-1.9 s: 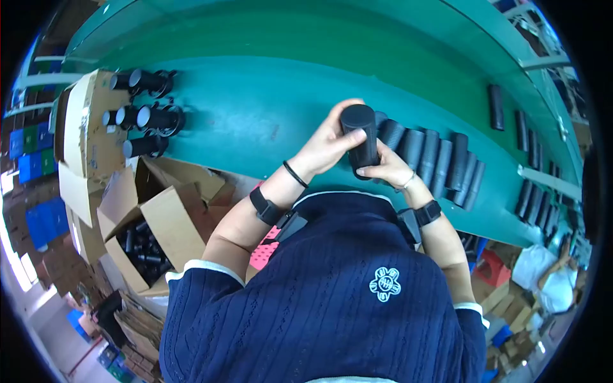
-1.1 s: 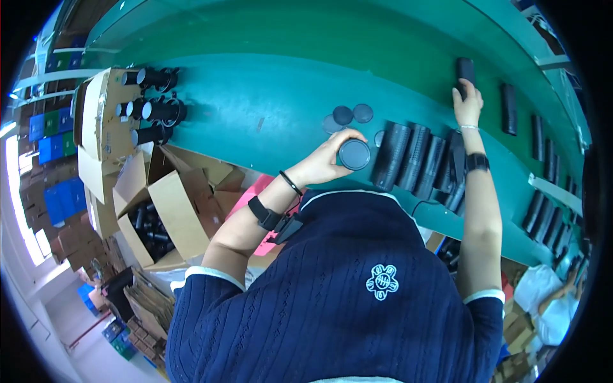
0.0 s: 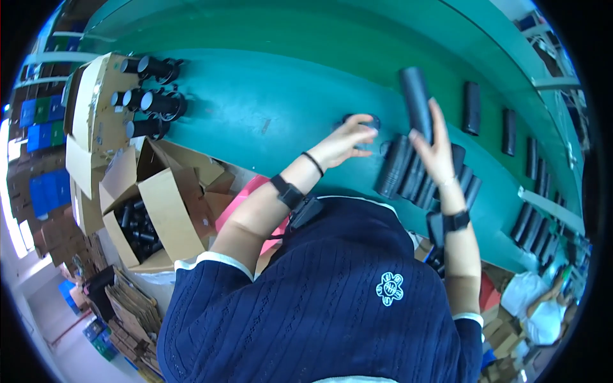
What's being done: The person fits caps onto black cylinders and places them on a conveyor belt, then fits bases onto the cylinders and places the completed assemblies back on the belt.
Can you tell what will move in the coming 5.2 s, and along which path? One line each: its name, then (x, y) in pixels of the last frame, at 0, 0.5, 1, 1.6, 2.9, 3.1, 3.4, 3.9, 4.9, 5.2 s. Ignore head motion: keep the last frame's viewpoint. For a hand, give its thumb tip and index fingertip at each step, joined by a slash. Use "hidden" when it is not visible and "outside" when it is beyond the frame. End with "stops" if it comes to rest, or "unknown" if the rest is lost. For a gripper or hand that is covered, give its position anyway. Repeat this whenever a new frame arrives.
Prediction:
black cylinder: (417, 105) (430, 66) (459, 88) stops
black cylinder: (394, 167) (394, 163) (357, 167) (349, 148) (365, 54) (369, 45) (375, 27) (394, 39) stops
black cylinder: (412, 175) (412, 175) (412, 175) (412, 175) (338, 139) (314, 140) (294, 146) (302, 138) (320, 23) (333, 22)
black cylinder: (426, 189) (426, 189) (426, 189) (426, 189) (426, 189) (426, 189) (426, 189) (426, 189) (413, 163) (415, 161)
left hand: (373, 132)/(371, 120) (392, 180)/(403, 151) (356, 180)/(369, 157) (344, 132)/(348, 110) (343, 160)/(342, 123) (325, 162)/(322, 126) (309, 164)/(304, 130) (316, 157)/(313, 123) (336, 33)/(321, 20) (343, 30)/(325, 8)
right hand: (415, 134)/(434, 100) (423, 88)/(436, 70) (373, 169)/(374, 160) (359, 179)/(360, 142) (365, 96)/(364, 71) (363, 69)/(363, 57) (372, 63)/(365, 49) (324, 150)/(321, 128) (413, 169)/(438, 167) (405, 177)/(431, 166)

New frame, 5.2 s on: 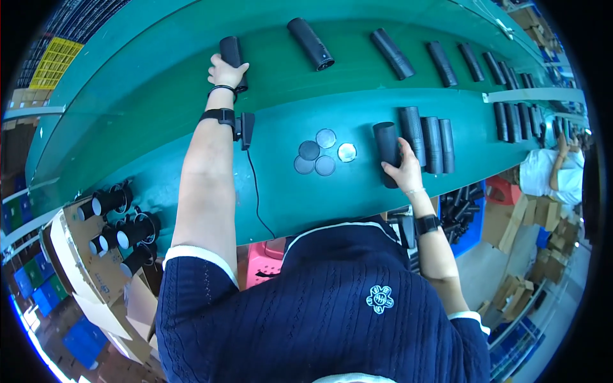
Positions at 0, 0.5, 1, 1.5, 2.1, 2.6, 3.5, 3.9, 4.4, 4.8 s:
black cylinder: (233, 62) (209, 84) stops
black cylinder: (388, 153) (287, 189) (269, 220) (249, 193) (249, 188) (253, 184) (191, 104) stops
black cylinder: (413, 136) (413, 136) (413, 136) (413, 136) (413, 136) (413, 136) (328, 154) (291, 167) (286, 180) (289, 172)
round black cap: hidden hidden hidden hidden hidden hidden (321, 143) (273, 176) (263, 180) (265, 184)
left hand: (246, 64)/(217, 53) (311, 198)/(292, 165) (298, 215)/(282, 186) (277, 187)/(262, 165) (278, 201)/(267, 167) (260, 173)/(253, 154) (309, 173)/(301, 125) (289, 195)/(268, 163) (275, 191)/(264, 168) (280, 193)/(261, 172)
right hand: (384, 165)/(401, 139) (315, 182)/(308, 161) (295, 198)/(284, 187) (284, 199)/(263, 177) (271, 199)/(257, 168) (279, 187)/(266, 151) (324, 174)/(320, 133) (290, 179)/(276, 158) (273, 179)/(261, 165) (273, 187)/(260, 171)

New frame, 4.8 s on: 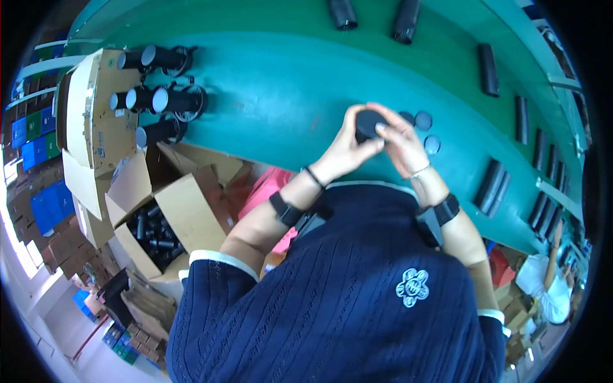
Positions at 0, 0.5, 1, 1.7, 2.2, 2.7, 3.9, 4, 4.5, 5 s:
black cylinder: (369, 128) (355, 156) (360, 165) (376, 142) (352, 162) (350, 163) (365, 141) (370, 146) (379, 151) (374, 146)
round black cap: (406, 119) (406, 119) (406, 119) (406, 119) (406, 119) (406, 119) (409, 119) (399, 125) (416, 132) (401, 142)
round black cap: (371, 123) (382, 135) (383, 154) (388, 135) (389, 154) hidden (462, 151) stops
left hand: (379, 139)/(368, 109) (384, 158)/(377, 130) (381, 176)/(375, 150) (384, 160)/(380, 128) (374, 173)/(373, 145) (369, 176)/(377, 152) (375, 147)/(372, 116) (380, 155)/(384, 123) (389, 167)/(397, 128) (395, 167)/(395, 125)
right hand: (379, 129)/(370, 108) (390, 145)/(380, 124) (388, 162)/(381, 148) (377, 152)/(379, 119) (393, 160)/(379, 137) (392, 172)/(379, 147) (412, 110)/(413, 108) (406, 114)/(407, 111) (424, 145)/(408, 113) (399, 162)/(401, 127)

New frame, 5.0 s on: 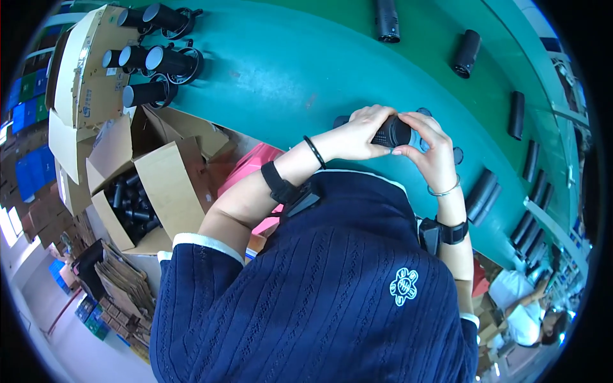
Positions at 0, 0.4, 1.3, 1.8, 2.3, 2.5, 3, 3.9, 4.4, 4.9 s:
black cylinder: (375, 129) (372, 130) (372, 128) (368, 132) (364, 139) (367, 101) outside (392, 2) stops
black cylinder: (479, 193) (479, 193) (479, 193) (479, 193) (479, 193) (479, 193) (482, 188) (430, 146) (371, 135) (344, 32)
round black cap: (403, 131) (399, 131) (397, 129) (386, 138) (382, 150) (387, 83) hidden hidden hidden hidden
left hand: (391, 157)/(396, 115) (402, 153)/(396, 116) (400, 148)/(394, 119) (385, 153)/(389, 106) (381, 166)/(389, 110) (381, 115)/(374, 80) outside (429, 169)/(442, 131) (375, 166)/(384, 133) (366, 3)/(367, 10)
right hand: (396, 153)/(404, 117) (396, 155)/(398, 122) (391, 153)/(394, 122) (386, 136)/(379, 119) (387, 144)/(378, 126) (421, 124)/(409, 106) (472, 189)/(488, 192) (417, 159)/(429, 135) (393, 149)/(388, 136) (447, 172)/(447, 161)

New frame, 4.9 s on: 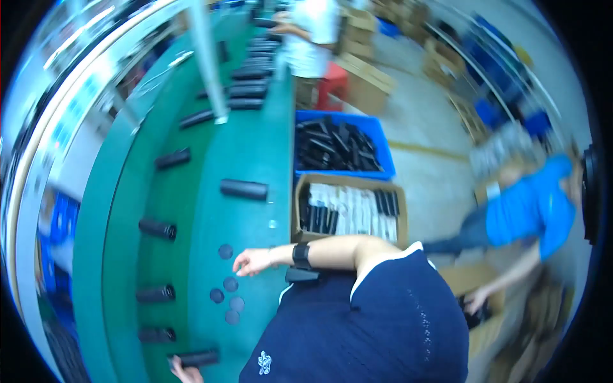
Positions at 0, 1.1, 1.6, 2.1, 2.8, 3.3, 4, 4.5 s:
black cylinder: (194, 359) hidden (164, 350) stops
black cylinder: (243, 190) (243, 190) (243, 185) (257, 252) (274, 260) (278, 262) (281, 265) (267, 243)
left hand: (171, 357)/(173, 349) (171, 317)/(164, 321) (184, 327)/(175, 323) (274, 261)/(249, 241) (286, 267)/(269, 248) (279, 262)/(275, 248) (281, 260)/(278, 249) (255, 228)/(265, 223)
right hand: (238, 271)/(233, 268) (301, 264)/(301, 259) (263, 192)/(261, 176) (284, 257)/(266, 235) (282, 250)/(271, 249) (283, 251)/(273, 246) (281, 248)/(276, 251) (280, 268)/(275, 238)

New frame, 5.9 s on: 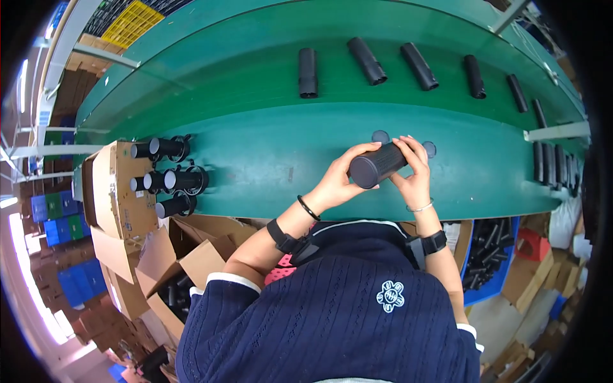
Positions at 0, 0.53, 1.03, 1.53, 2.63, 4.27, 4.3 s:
black cylinder: (307, 73) (307, 73) (307, 73) (326, 52) (338, 61) stops
black cylinder: (379, 164) (322, 137) (256, 74) (263, 66) (278, 61) stops
black cylinder with ring base: (186, 180) (186, 180) hidden hidden hidden (204, 103) (208, 94)
black cylinder with ring base: (175, 206) (175, 206) hidden hidden hidden (172, 187) (170, 174)
left hand: (379, 189)/(377, 148) (336, 152)/(328, 122) (265, 70)/(240, 72) (269, 90)/(251, 69) (413, 223)/(416, 211) (176, 189)/(157, 178) (174, 176)/(154, 165)
right hand: (392, 172)/(394, 142) (346, 153)/(346, 122) (350, 181)/(348, 169) (314, 86)/(313, 67) (418, 250)/(418, 244) (208, 101)/(195, 81) (213, 94)/(199, 73)

